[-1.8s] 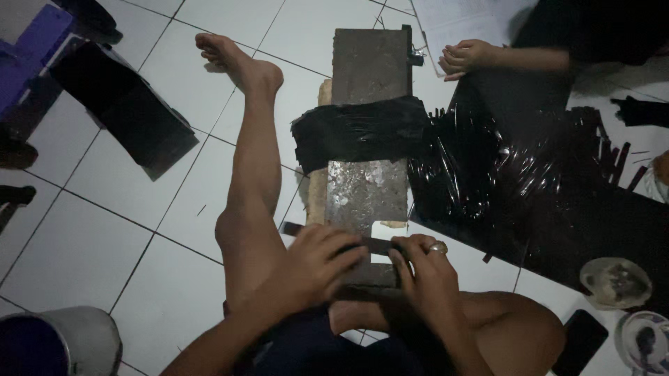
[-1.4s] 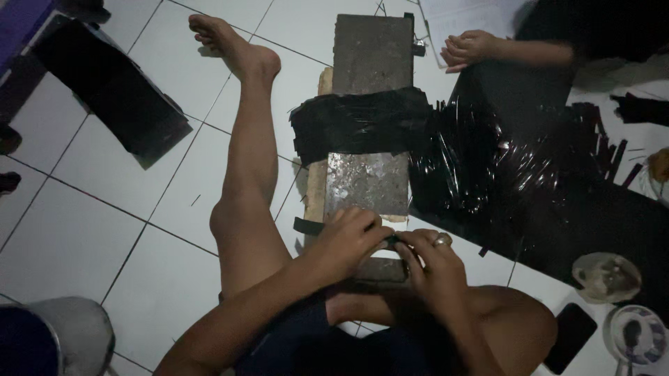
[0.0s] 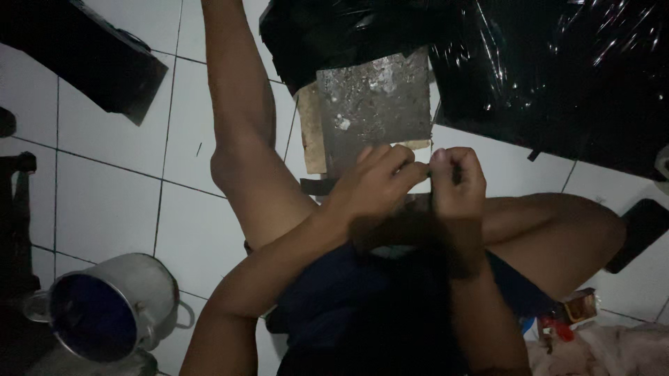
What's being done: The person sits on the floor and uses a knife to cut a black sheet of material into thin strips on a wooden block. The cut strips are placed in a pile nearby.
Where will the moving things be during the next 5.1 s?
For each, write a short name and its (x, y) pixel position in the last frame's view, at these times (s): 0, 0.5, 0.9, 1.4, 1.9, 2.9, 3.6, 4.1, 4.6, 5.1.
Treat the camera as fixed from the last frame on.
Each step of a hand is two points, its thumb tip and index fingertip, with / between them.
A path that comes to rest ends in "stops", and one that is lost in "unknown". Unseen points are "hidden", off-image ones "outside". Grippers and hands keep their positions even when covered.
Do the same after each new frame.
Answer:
thin black strip: (366, 181) (421, 173) (429, 173) (434, 171) (443, 164) (452, 187) (353, 176) (336, 167) (334, 172) (349, 180)
left hand: (413, 193)/(426, 172) (400, 183)/(420, 174) (402, 185)/(419, 176) (404, 187)/(424, 173) (412, 184)/(430, 173) (431, 164)/(430, 140) (378, 193)/(387, 158) (393, 205)/(409, 168) (406, 226)/(407, 177) (416, 227)/(413, 172)
right hand: (440, 155)/(436, 164) (451, 149)/(444, 163) (452, 139)/(447, 154) (455, 137)/(448, 150) (463, 137)/(456, 154) (572, 219)/(579, 217) (423, 192)/(426, 172) (422, 184)/(426, 166) (438, 199)/(423, 176) (451, 177)/(445, 162)

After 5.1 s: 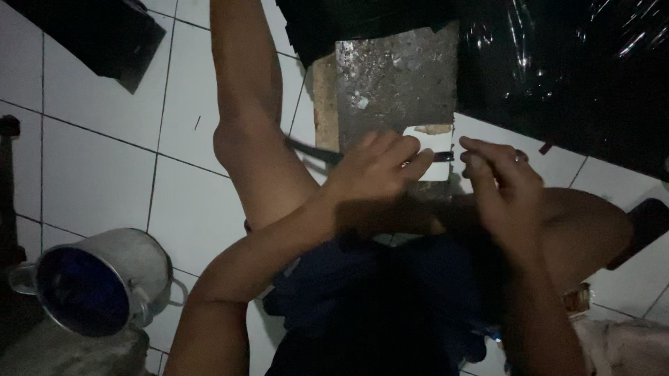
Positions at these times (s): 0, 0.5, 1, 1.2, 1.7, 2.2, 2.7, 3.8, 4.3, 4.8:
thin black strip: (361, 160) (377, 167) (429, 157) (440, 155) (447, 155) (451, 152) (452, 140) hidden hidden hidden
left hand: (429, 211)/(429, 153) (411, 175)/(432, 152) (413, 178)/(431, 156) (411, 173)/(433, 155) (419, 188)/(434, 160) (422, 196)/(438, 163) (421, 176)/(445, 160) (427, 159)/(439, 140) (423, 162)/(433, 149) (422, 149)/(432, 135)
right hand: (467, 160)/(461, 144) (462, 135)/(457, 151) (466, 126)/(460, 143) (467, 123)/(460, 139) (469, 115)/(466, 128) (473, 112)/(470, 124) (463, 113)/(465, 126) outside outside (569, 70)/(575, 68)

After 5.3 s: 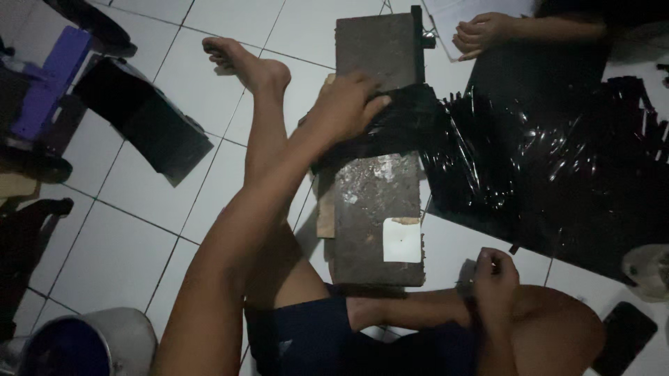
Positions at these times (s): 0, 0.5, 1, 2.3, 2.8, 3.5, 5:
thin black strip: hidden hidden (386, 237) (363, 239) (364, 241) (373, 243) (424, 248)
left hand: (384, 105)/(376, 91) (381, 99)/(381, 90) (363, 240)/(383, 222) (397, 249)/(404, 231) (392, 248)/(406, 239) (406, 256)/(415, 237) (400, 254)/(414, 244)
right hand: (484, 253)/(484, 250) (463, 254)/(462, 252) (456, 241)/(458, 234) (416, 240)/(416, 227) (425, 251)/(419, 238) (438, 238)/(433, 240) (447, 224)/(445, 234)

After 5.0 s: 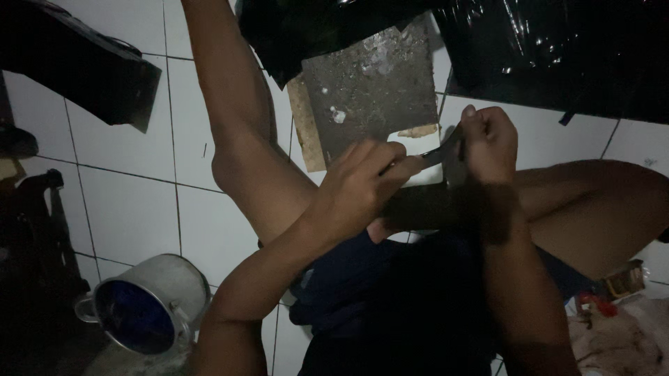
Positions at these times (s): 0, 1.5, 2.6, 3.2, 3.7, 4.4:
thin black strip: (437, 155) (524, 148) (338, 179) (338, 176) (350, 194) (367, 186)
left hand: (401, 176)/(418, 161) (426, 188)/(434, 157) (392, 189)/(402, 167) (390, 189)/(403, 175) (405, 194)/(414, 171) (384, 191)/(407, 174)
right hand: (469, 110)/(466, 125) outside (425, 183)/(422, 165) (444, 193)/(425, 171) (439, 156)/(437, 165) (444, 141)/(441, 158)

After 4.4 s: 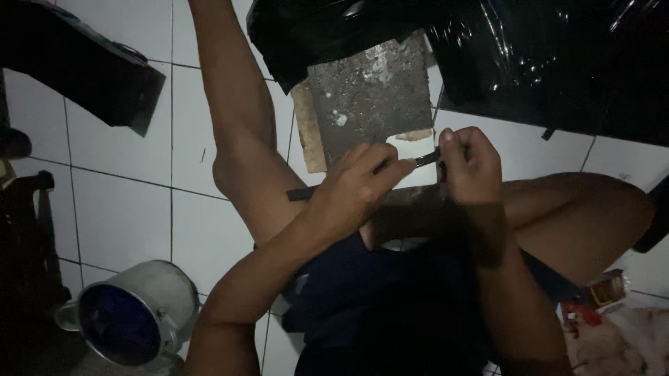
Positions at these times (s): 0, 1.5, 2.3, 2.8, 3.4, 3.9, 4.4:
thin black strip: (371, 175) (439, 148) (464, 137) hidden hidden hidden hidden
left hand: (388, 180)/(411, 163) (400, 181)/(419, 162) (413, 182)/(439, 161) (406, 170)/(417, 151) (375, 104)/(378, 76) outside outside
right hand: (446, 135)/(443, 151) (457, 110)/(457, 120) (504, 117)/(496, 116) outside (551, 78)/(561, 68) (481, 155)/(483, 149) (475, 160)/(474, 152)

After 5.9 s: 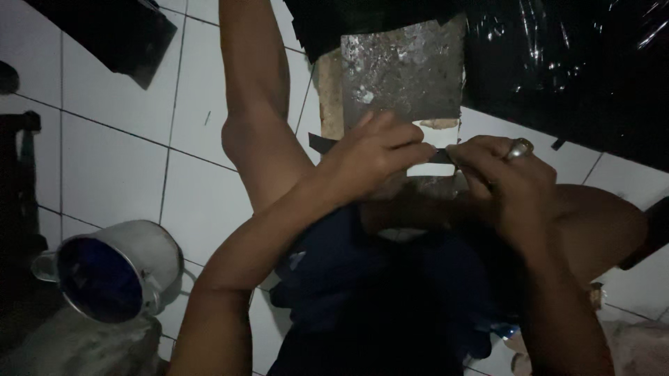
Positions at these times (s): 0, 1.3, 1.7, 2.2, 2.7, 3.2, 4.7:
thin black strip: (382, 151) (444, 156) (459, 152) (465, 148) (469, 146) (525, 184) (358, 158)
left hand: (412, 157)/(428, 154) (412, 178)/(440, 155) (422, 166)/(444, 152) (428, 162)/(448, 151) (433, 168)/(458, 149) (489, 154)/(497, 159) (414, 184)/(429, 162)
right hand: (459, 166)/(451, 148) (479, 132)/(469, 149) (488, 125)/(478, 139) (495, 125)/(484, 135) (504, 129)/(497, 139) (538, 210)/(537, 201) (458, 183)/(443, 161)

